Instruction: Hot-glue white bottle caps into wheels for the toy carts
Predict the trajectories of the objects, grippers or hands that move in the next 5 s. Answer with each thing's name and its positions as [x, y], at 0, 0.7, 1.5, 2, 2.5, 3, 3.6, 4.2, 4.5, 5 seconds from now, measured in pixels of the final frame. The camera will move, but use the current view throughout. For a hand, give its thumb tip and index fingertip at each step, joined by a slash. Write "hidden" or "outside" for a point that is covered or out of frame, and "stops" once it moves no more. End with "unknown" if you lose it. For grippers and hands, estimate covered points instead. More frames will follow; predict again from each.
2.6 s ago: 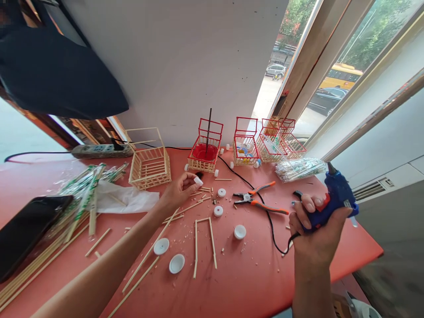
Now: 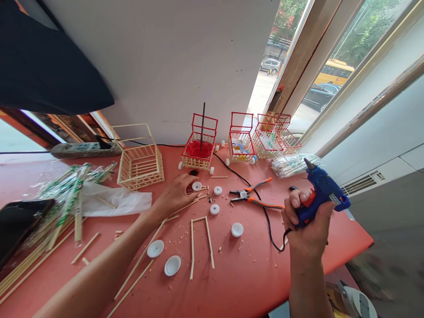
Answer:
blue hot glue gun: [322, 188] [320, 189] [308, 190] [284, 193] [267, 197] [254, 210] [266, 206] [253, 214] [252, 214] [273, 204]
white bottle cap with hole: [218, 190] [218, 190] [209, 184] [203, 192] [213, 204] [225, 216] [212, 211] [205, 209] [204, 203] [201, 185]
left hand: [198, 190]/[199, 182] [215, 193]/[215, 190] [210, 189]/[210, 180] [210, 198]/[206, 186] [217, 210]/[217, 196] [228, 221]/[229, 211] [210, 217]/[217, 207] [204, 217]/[207, 200] [207, 212]/[204, 196] [206, 189]/[204, 184]
right hand: [341, 199]/[301, 202] [335, 200]/[299, 202] [318, 201]/[287, 203] [289, 201]/[265, 206] [258, 208]/[249, 212] [244, 223]/[237, 223] [259, 219]/[245, 221] [250, 231]/[238, 231] [249, 230]/[238, 230] [269, 216]/[252, 222]

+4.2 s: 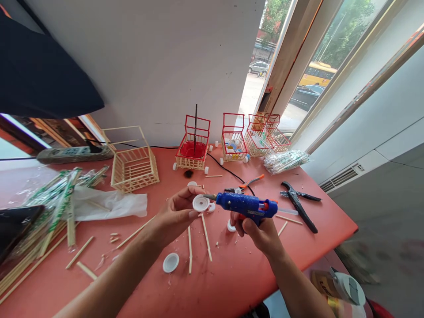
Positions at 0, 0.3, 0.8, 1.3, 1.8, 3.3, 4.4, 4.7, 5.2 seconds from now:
blue hot glue gun: [246, 206] [246, 206] [264, 195] [272, 194] [282, 185] [269, 179] [224, 198] [217, 205] [217, 208]
white bottle cap with hole: [201, 203] [200, 198] [196, 183] [212, 185] stops
white bottle cap: [155, 248] [155, 248] [155, 248] [155, 248] hidden [142, 232] [195, 224] [195, 229] [198, 227]
left hand: [200, 211]/[203, 196] [203, 206]/[200, 192] [201, 186]/[199, 182] [211, 184]/[212, 183] [180, 211]/[183, 217] [158, 232]/[162, 222] [197, 225]/[201, 211] [202, 231]/[203, 215] [204, 228]/[201, 217]
right hand: [243, 220]/[233, 223] [243, 219]/[233, 222] [261, 206]/[245, 213] [268, 203]/[254, 207] [281, 195]/[263, 200] [266, 185]/[259, 189] [203, 222]/[211, 213] [200, 223]/[204, 217] [206, 219]/[206, 218]

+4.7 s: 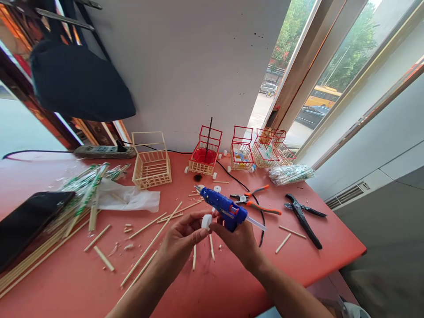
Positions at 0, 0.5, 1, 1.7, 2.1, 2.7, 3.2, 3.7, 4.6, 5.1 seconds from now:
blue hot glue gun: [223, 207] [223, 210] [226, 202] [237, 208] [227, 204] [226, 203] [224, 204] [218, 208] [220, 209] [221, 210]
white bottle cap: [207, 222] [208, 221] [209, 228] [192, 217] [199, 223] [204, 222] stops
left hand: [210, 227]/[211, 215] [211, 227]/[208, 217] [206, 228]/[215, 226] [204, 221]/[198, 209] [206, 225]/[205, 217] [207, 222]/[205, 221] [207, 224]/[207, 225] [208, 223]/[206, 224] [201, 226]/[204, 221] [204, 229]/[207, 220]
right hand: [208, 222]/[211, 218] [213, 219]/[212, 219] [215, 214]/[218, 217] [220, 219]/[220, 226] [210, 222]/[214, 222] [210, 221]/[215, 224] [207, 222]/[216, 230] [204, 225]/[209, 228] stops

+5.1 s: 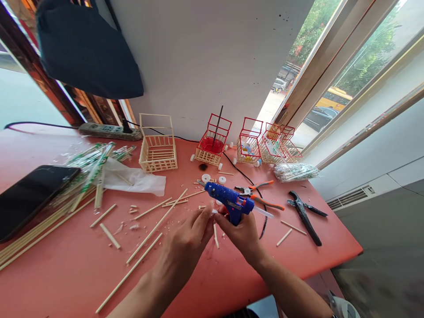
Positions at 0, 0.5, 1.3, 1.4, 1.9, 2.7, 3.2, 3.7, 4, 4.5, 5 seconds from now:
left hand: [212, 216]/[215, 209] [211, 212]/[213, 224] [207, 215]/[215, 218] [208, 215]/[216, 219] [213, 213]/[210, 229] [213, 220]/[210, 228] [214, 214]/[216, 223] [212, 211]/[212, 223] [213, 207]/[212, 215] [213, 206]/[206, 204] [211, 215]/[217, 216]

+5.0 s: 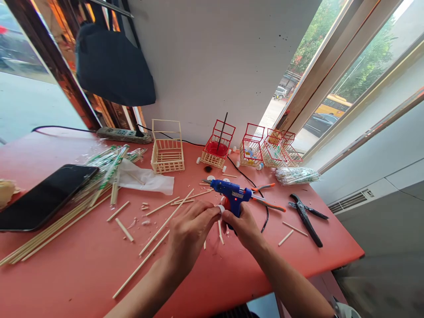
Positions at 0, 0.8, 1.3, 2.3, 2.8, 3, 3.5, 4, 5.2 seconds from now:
blue hot glue gun: [231, 193] [237, 193] [238, 192] [237, 196] [240, 199] [238, 199] [238, 203] [238, 196] [234, 195]
left hand: [218, 212]/[222, 212] [224, 215]/[230, 218] [221, 213]/[225, 219] [219, 212]/[223, 218] [220, 213]/[225, 217] [220, 213]/[225, 218] [216, 214]/[223, 222] [220, 214]/[225, 220] [218, 211]/[223, 212]

